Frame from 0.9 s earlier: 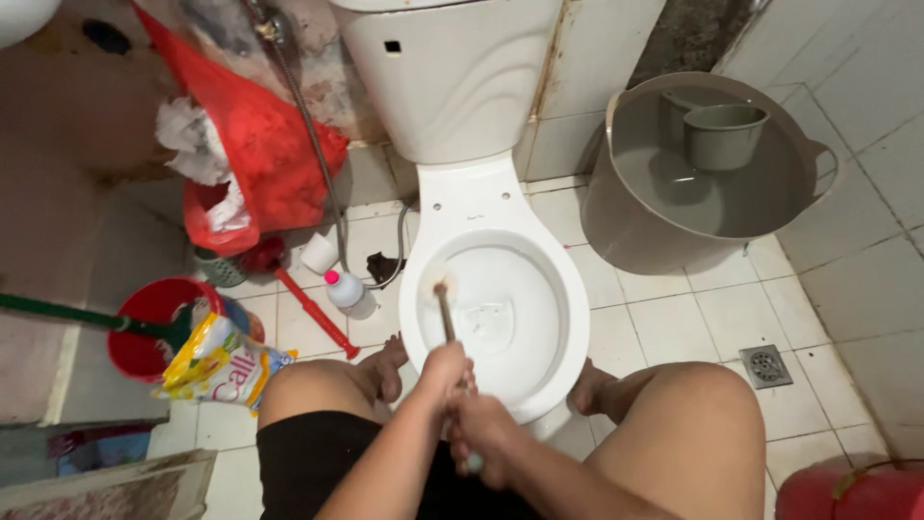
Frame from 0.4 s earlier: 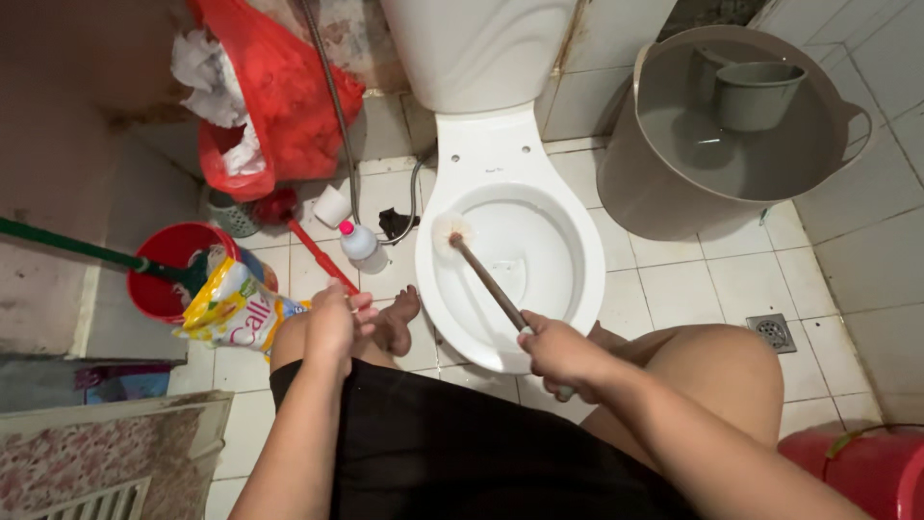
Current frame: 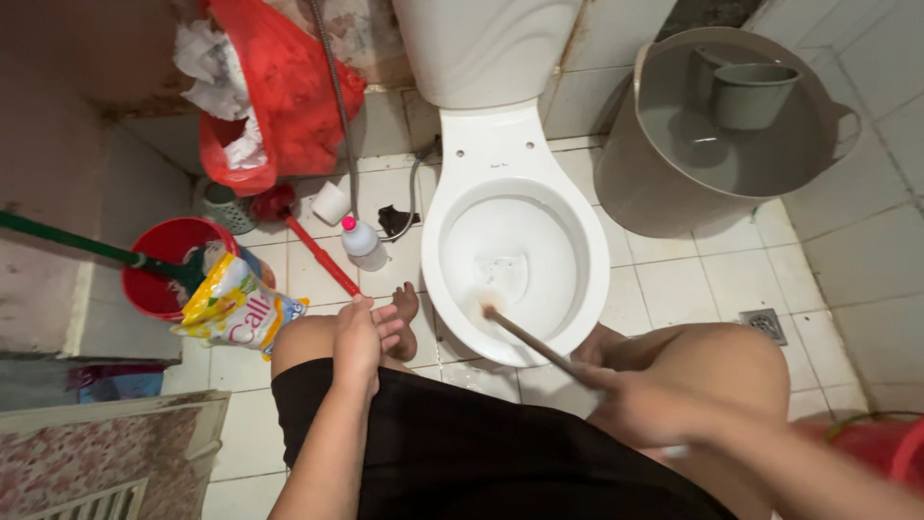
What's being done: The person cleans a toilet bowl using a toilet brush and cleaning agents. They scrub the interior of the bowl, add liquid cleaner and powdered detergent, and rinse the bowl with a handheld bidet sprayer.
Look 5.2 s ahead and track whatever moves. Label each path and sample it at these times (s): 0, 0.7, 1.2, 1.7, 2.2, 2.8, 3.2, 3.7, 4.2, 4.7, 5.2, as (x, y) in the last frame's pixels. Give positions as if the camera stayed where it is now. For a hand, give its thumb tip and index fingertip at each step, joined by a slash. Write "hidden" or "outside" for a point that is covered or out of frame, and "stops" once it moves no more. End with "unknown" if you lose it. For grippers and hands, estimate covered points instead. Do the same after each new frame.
toilet brush with long brown handle: (567, 367) (654, 259) (657, 271) (604, 234) (575, 235) (530, 134) hidden hidden hidden (551, 289) (564, 260)
chrome handheld bidet sprayer: hidden hidden hidden hidden outside outside outside outside (486, 178) (480, 248) (433, 192)
left hand: (360, 299)/(374, 300) (367, 280)/(385, 283) (368, 280)/(383, 282) (416, 266)/(433, 269) (443, 253)/(455, 255) outside outside outside (476, 200)/(473, 185) (469, 254)/(460, 252) (426, 210)/(418, 216)
right hand: (612, 398)/(590, 366) (720, 297)/(673, 261) (745, 331)/(695, 282) (655, 255)/(621, 233) (624, 266)/(617, 258) (576, 115)/(572, 122) (552, 48)/(552, 54) (574, 84)/(576, 84) unknown

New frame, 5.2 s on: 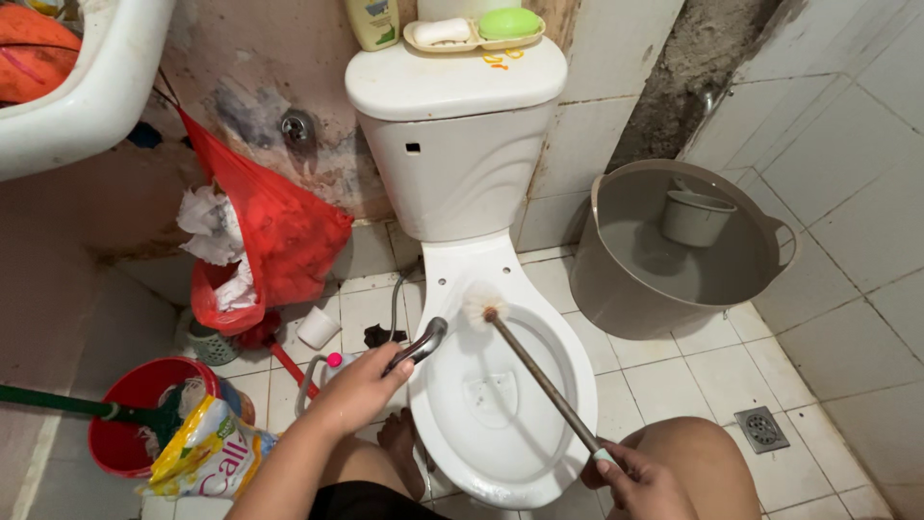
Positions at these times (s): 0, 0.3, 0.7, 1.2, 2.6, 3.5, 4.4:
toilet brush with long brown handle: (547, 387) (556, 354) (538, 315) (550, 325) (529, 385) (609, 386) (524, 453)
chrome handheld bidet sprayer: (419, 347) (427, 377) (432, 389) (435, 366) (423, 390) (471, 448) (472, 416)
left hand: (413, 364)/(405, 366) (427, 398)/(412, 392) (434, 414)/(415, 398) (439, 384)/(421, 378) (419, 401)/(409, 397) (463, 456)/(455, 446) (464, 437)/(454, 427)
right hand: (602, 460)/(601, 448) (582, 404)/(585, 382) (568, 366)/(560, 334) (597, 382)/(580, 346) (560, 439)/(551, 405) (635, 417)/(618, 386) (557, 476)/(548, 462)

